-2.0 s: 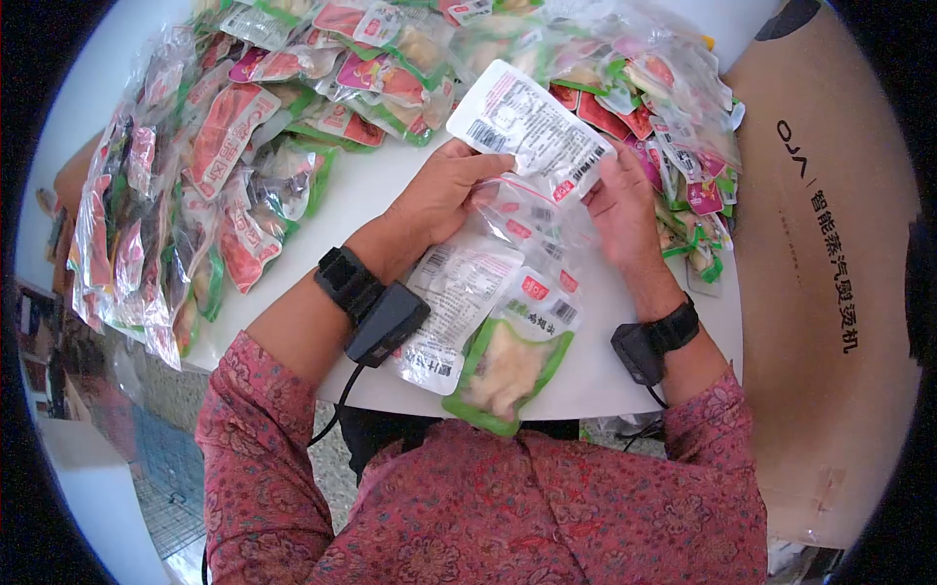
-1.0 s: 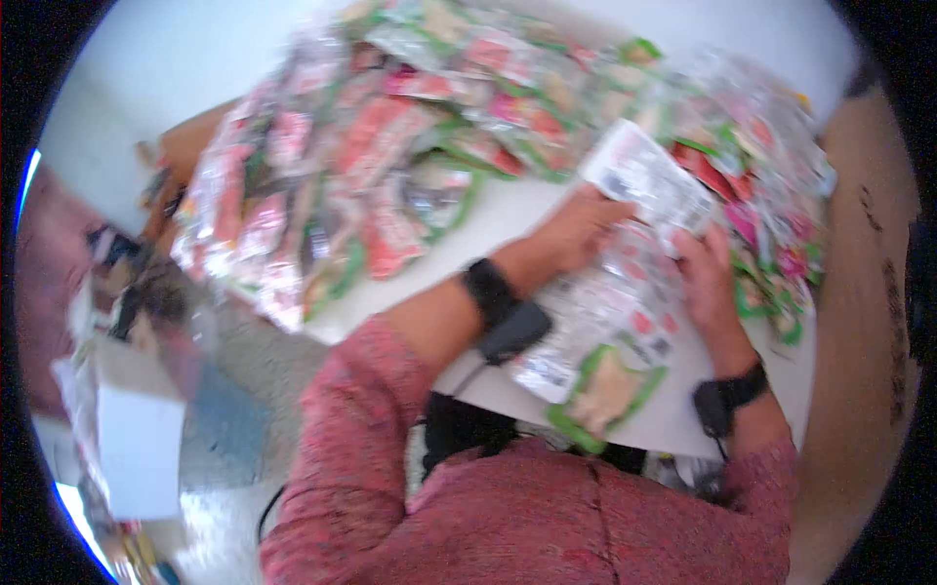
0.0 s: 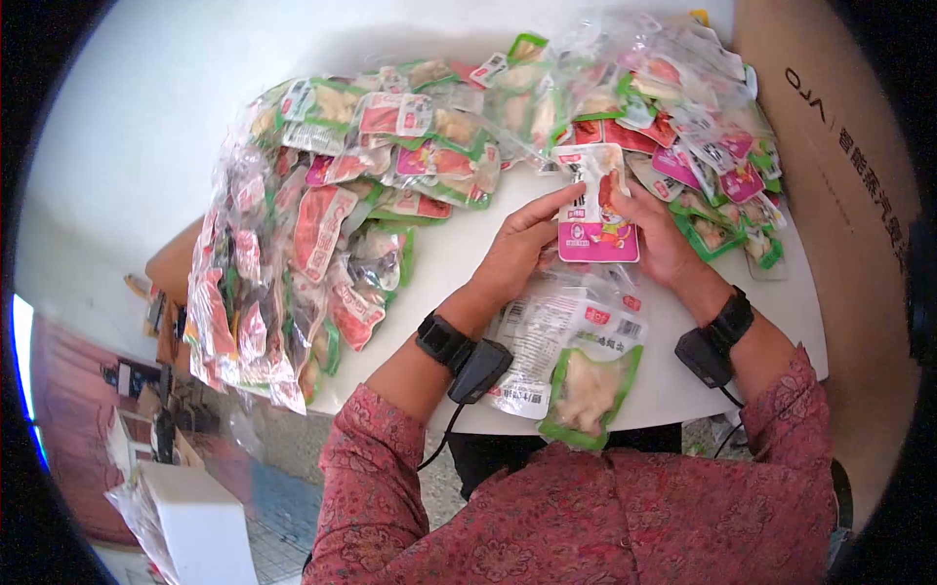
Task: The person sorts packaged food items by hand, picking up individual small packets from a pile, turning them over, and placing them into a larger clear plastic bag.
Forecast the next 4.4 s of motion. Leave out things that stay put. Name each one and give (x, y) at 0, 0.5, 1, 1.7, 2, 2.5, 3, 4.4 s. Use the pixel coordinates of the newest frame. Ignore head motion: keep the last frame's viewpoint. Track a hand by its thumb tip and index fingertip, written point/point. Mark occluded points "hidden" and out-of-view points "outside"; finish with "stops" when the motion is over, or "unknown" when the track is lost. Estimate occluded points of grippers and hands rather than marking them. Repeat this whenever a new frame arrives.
pink and white snack packet: (596, 203) (589, 224) (568, 201) stops
left hand: (564, 229)/(581, 195) (567, 211)/(574, 206) (532, 193)/(542, 183) (523, 187)/(552, 185) (524, 187)/(551, 184) (529, 185)/(554, 183) stops
right hand: (619, 188)/(595, 179) (607, 217)/(586, 196) (603, 222)/(585, 213) (610, 207)/(589, 207) (608, 207)/(587, 206) (606, 211)/(588, 210) (606, 213)/(582, 204) (600, 234)/(579, 207)

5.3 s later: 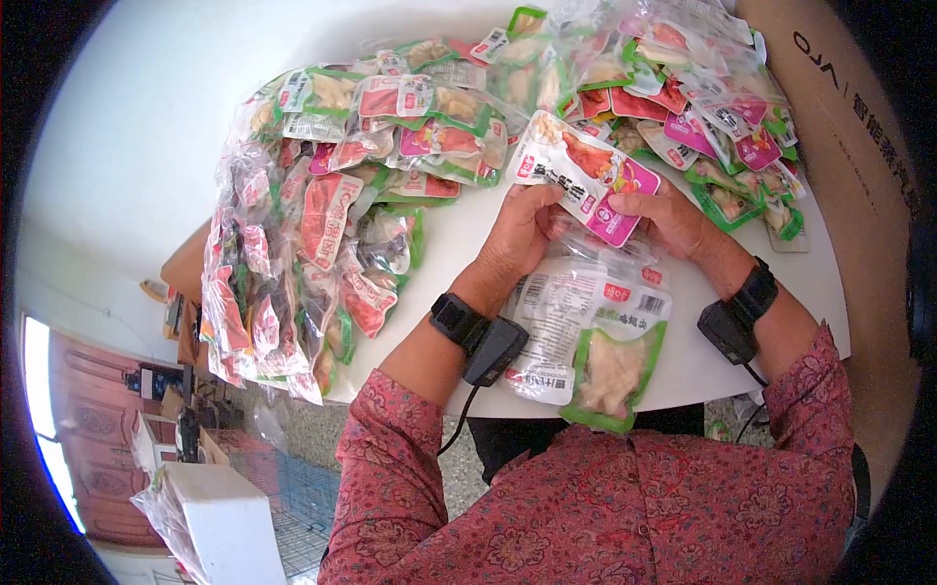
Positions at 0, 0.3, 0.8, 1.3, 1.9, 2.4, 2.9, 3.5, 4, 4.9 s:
pink and white snack packet: (584, 177) (584, 178) (587, 179) (587, 179) (586, 179) (611, 158) (591, 142) (591, 146) stops
left hand: (555, 185)/(568, 174) (561, 192)/(572, 181) (550, 167)/(575, 167) (544, 163)/(575, 165) (545, 162)/(574, 160) (581, 192)/(591, 188) (586, 198)/(594, 189) (582, 208)/(596, 194) (588, 214)/(600, 186) (589, 217)/(601, 184)
right hand: (616, 195)/(593, 176) (618, 193)/(592, 174) (618, 174)/(591, 173) (620, 175)/(590, 174) (617, 171)/(591, 174) (664, 128)/(655, 118) (622, 176)/(608, 153) stops

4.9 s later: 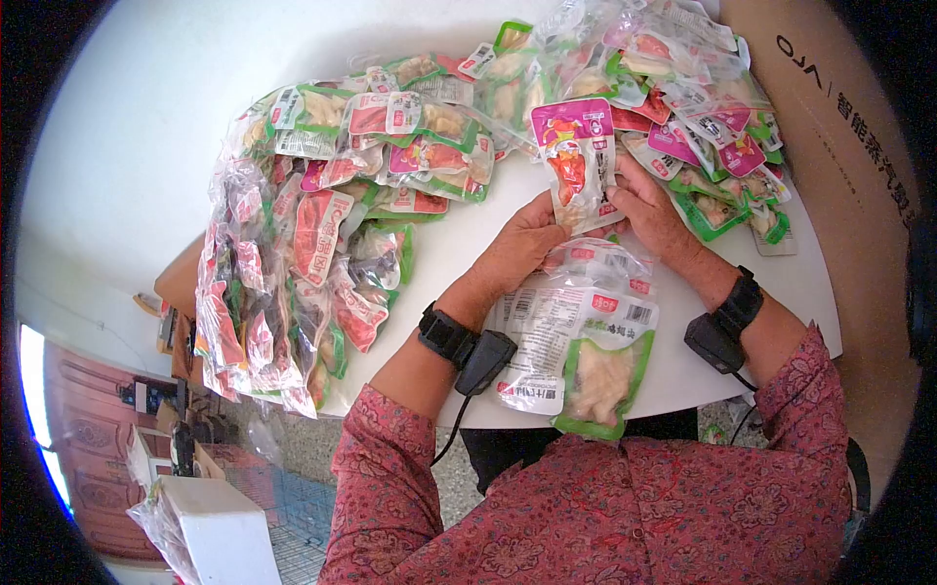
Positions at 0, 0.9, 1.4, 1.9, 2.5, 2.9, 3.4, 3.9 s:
pink and white snack packet: (580, 165) (581, 166) (547, 149) (559, 153) (559, 154) (555, 152) (576, 168) (573, 169)
left hand: (574, 230)/(586, 197) (573, 231)/(587, 197) (565, 203)/(571, 176) (560, 215)/(574, 188) (557, 222)/(577, 195) (568, 218)/(578, 198) (545, 187)/(571, 197) (551, 197)/(571, 203)
right hand: (611, 192)/(598, 170) (615, 192)/(598, 166) (611, 183)/(599, 176) (605, 194)/(597, 188) (605, 201)/(597, 191) (619, 175)/(611, 169) (644, 144)/(636, 133) (633, 160)/(616, 148)

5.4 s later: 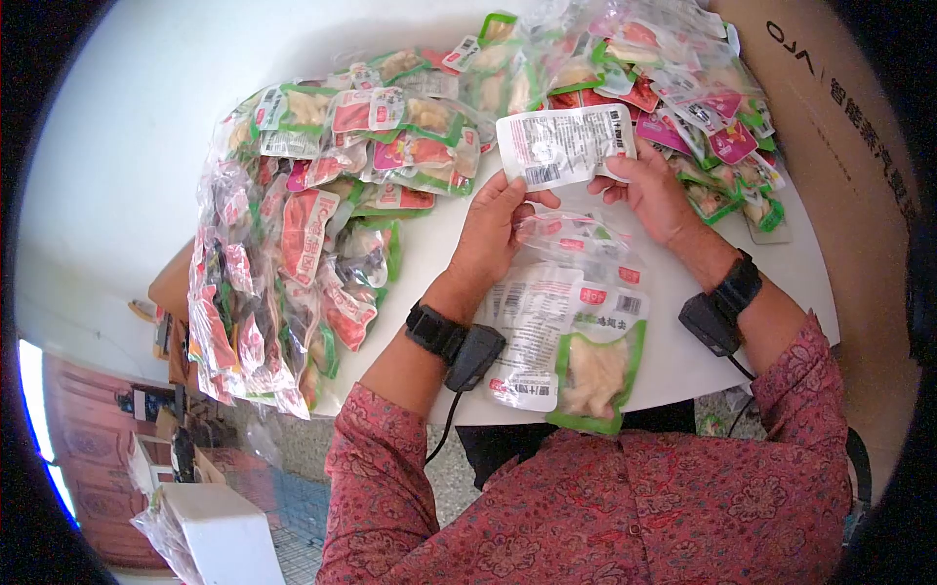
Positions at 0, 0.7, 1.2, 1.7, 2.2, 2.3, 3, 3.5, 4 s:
pink and white snack packet: (567, 146) (584, 138) (567, 188) (536, 233) hidden hidden hidden hidden hidden
clear zip bag with snack packets: (567, 322) (562, 317) (557, 321) (543, 328) (547, 352) (550, 354) (556, 325) (551, 333) (555, 341)
red duck wing packet: (615, 97) (615, 97) (615, 97) (615, 97) (615, 97) (615, 97) (615, 97) (603, 117) (591, 138)
left hand: (524, 180)/(541, 174) (532, 185)/(528, 172) (538, 200)/(539, 193) (551, 167)/(552, 163) (603, 174)/(602, 175) (602, 168)/(599, 172) (536, 191)/(555, 195) (524, 184)/(556, 199) (532, 177)/(554, 208)
right hand: (616, 157)/(600, 144) (634, 131)/(623, 119) (603, 161)/(586, 140) (576, 182)/(558, 163) (571, 291)/(546, 280) (567, 286)/(544, 282) (606, 151)/(603, 138) (602, 95)/(603, 82) (604, 92)/(591, 92)

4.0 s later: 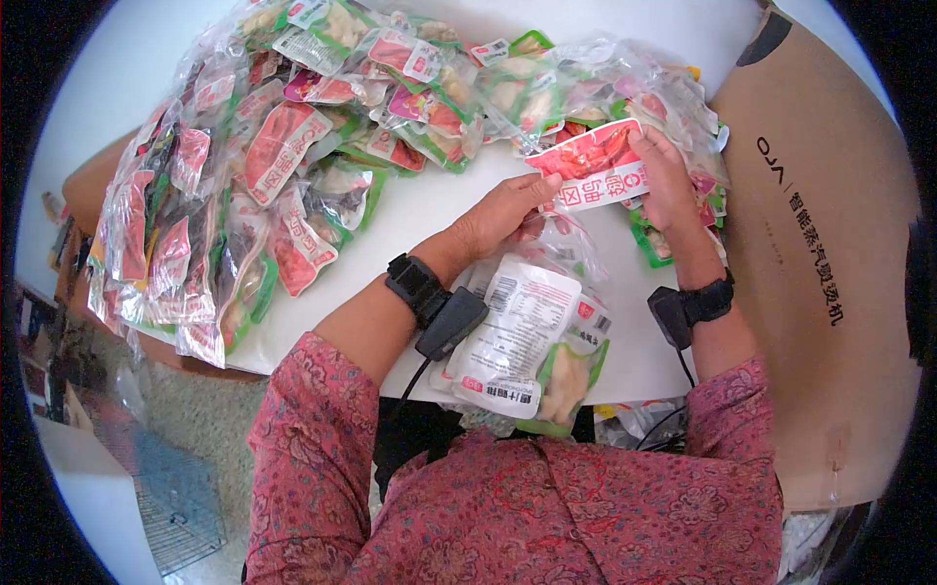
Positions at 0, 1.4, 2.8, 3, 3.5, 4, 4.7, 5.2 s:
red duck wing packet: (591, 167) (563, 178) (578, 213) (577, 214) (587, 198) (586, 200) stops
left hand: (557, 177)/(558, 210) (532, 157)/(536, 170) (567, 228)/(573, 225) (570, 229)/(578, 221) (566, 233)/(561, 236) (565, 232)/(563, 236) (564, 235)/(567, 236) (561, 236)/(575, 226)
right hand: (632, 137)/(618, 133) (599, 191)/(586, 176) (596, 196)/(575, 191) (595, 197)/(575, 190) (609, 182)/(594, 177) (612, 183)/(594, 176) (607, 190)/(587, 176) (607, 193)/(583, 178)

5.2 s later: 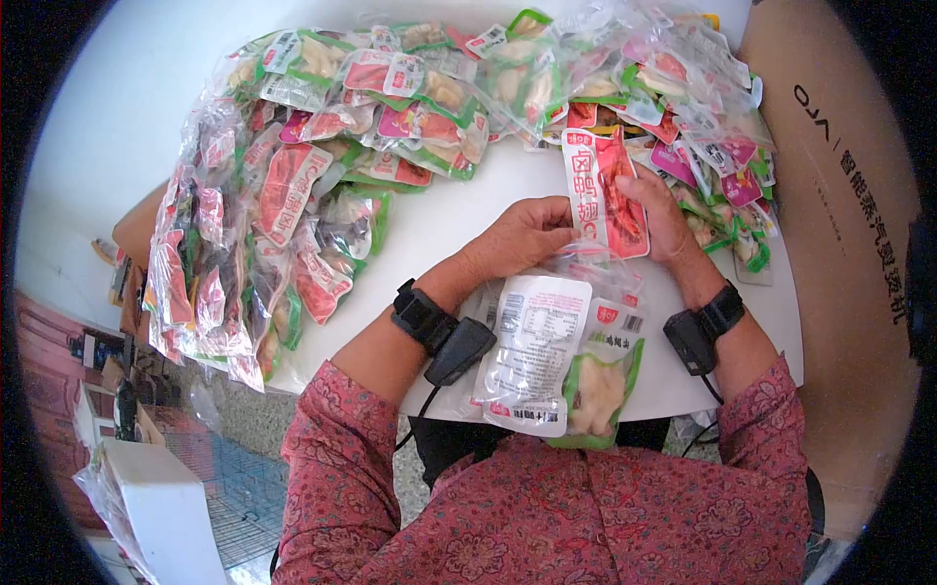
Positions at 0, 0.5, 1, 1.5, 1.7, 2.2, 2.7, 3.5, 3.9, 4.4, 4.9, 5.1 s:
red duck wing packet: (605, 195) (600, 193) (596, 187) (602, 174) (603, 171) (603, 172) (602, 172) (600, 175) (598, 174) (595, 190) stops
left hand: (576, 237)/(594, 222) (573, 213)/(588, 204) (562, 197)/(572, 204) (571, 223)/(578, 209) (572, 225)/(578, 204) (574, 224)/(578, 202) (573, 226)/(577, 205) (573, 220)/(577, 209) (575, 220)/(575, 208) (572, 209)/(582, 210) stops

